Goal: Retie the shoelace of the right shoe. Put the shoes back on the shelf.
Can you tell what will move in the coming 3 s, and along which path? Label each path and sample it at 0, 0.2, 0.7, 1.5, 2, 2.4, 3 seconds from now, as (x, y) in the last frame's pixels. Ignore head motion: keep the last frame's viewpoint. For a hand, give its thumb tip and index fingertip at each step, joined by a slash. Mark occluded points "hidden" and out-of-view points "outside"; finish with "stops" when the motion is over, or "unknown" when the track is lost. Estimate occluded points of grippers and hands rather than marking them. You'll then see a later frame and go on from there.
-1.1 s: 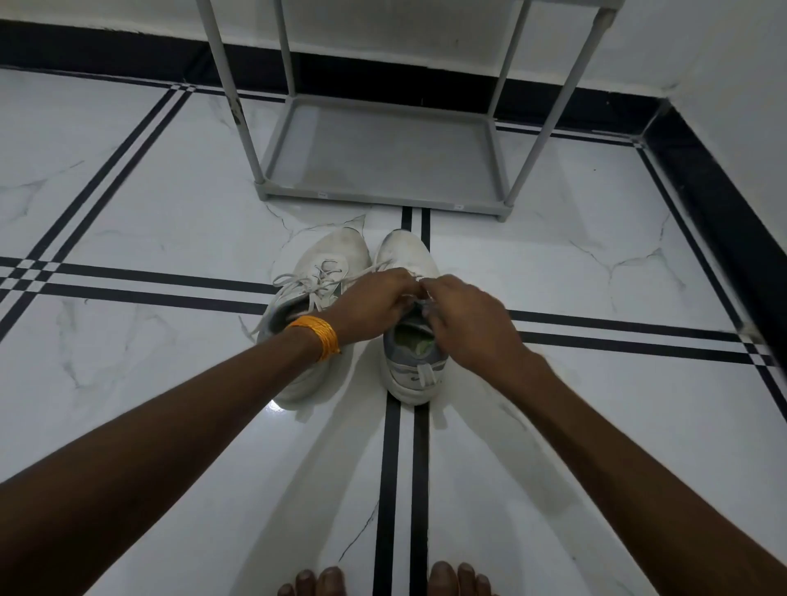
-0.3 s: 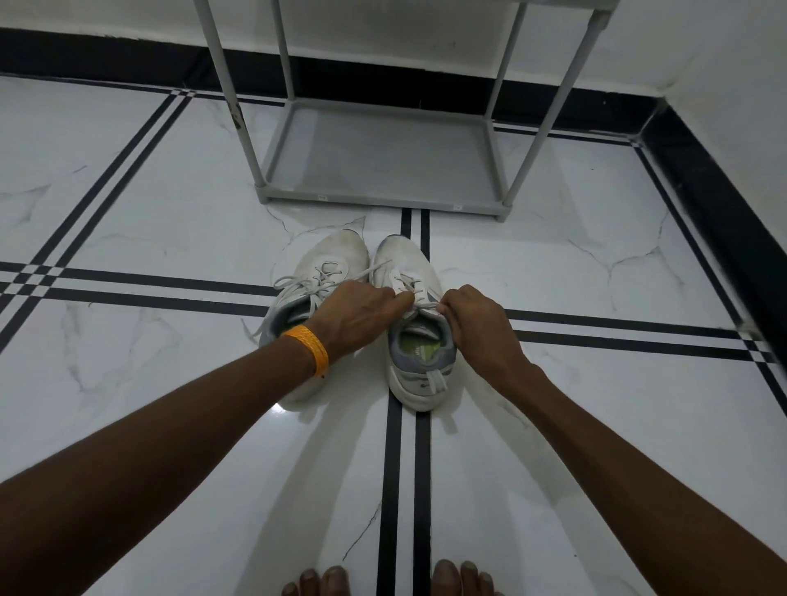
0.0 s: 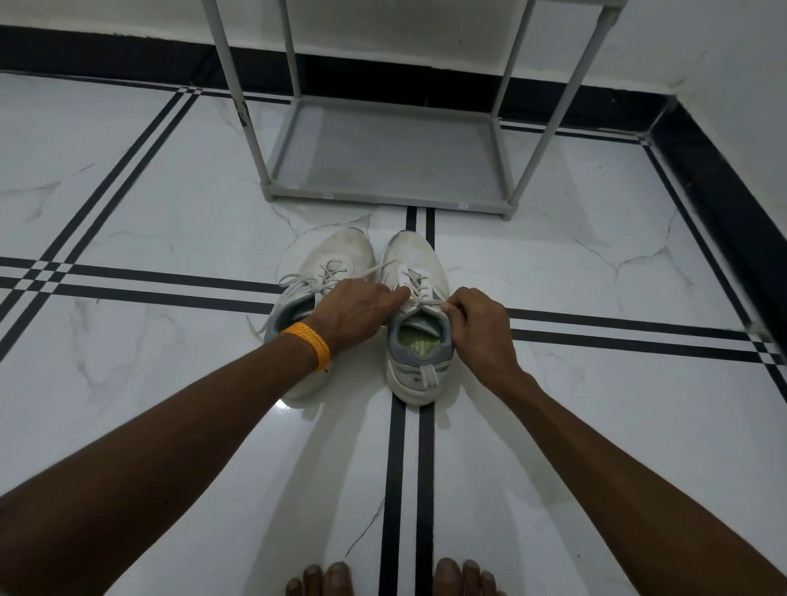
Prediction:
white left sneaker: (317, 305) (317, 305) (317, 305) (352, 284) (366, 106) outside outside
white right sneaker: (417, 317) (416, 317) (417, 317) (419, 297) (479, 179) outside outside
left hand: (383, 307)/(398, 294) (379, 308)/(396, 293) (345, 272)/(338, 245) (335, 296)/(332, 280) (344, 180)/(332, 151) outside outside
right hand: (448, 303)/(450, 313) (446, 304)/(449, 314) (426, 311)/(449, 292) (444, 308)/(436, 295) (548, 204)/(512, 189) outside outside

